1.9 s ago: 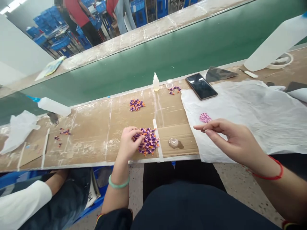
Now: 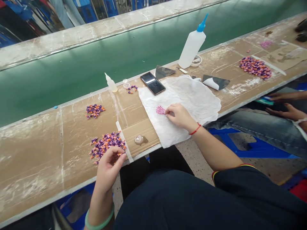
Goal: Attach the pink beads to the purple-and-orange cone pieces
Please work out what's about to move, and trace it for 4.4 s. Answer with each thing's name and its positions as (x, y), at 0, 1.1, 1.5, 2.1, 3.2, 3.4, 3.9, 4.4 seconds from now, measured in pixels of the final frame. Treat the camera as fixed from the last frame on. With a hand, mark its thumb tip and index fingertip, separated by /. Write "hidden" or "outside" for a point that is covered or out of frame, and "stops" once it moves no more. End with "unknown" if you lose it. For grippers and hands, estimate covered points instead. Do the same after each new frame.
purple-and-orange cone piece: (120, 155) (135, 158) (143, 162) (148, 147) (149, 153) (144, 155) (133, 161) (132, 162)
thin wooden pick: (167, 113) (166, 114) (166, 115) (154, 143) (151, 151) (147, 150) (141, 142) (139, 142)
left hand: (125, 153)/(124, 154) (139, 158)/(136, 161) (143, 161)/(142, 163) (153, 145)/(154, 149) (150, 152)/(148, 157) (144, 153)/(144, 156) (135, 163)/(134, 162) (134, 165)/(132, 164)
right hand: (167, 114)/(166, 117) (167, 116)/(166, 118) (165, 116)/(165, 119) (155, 142)/(155, 148) (153, 149)/(154, 154) (150, 148)/(153, 153) (141, 138)/(143, 141) (139, 138)/(142, 140)

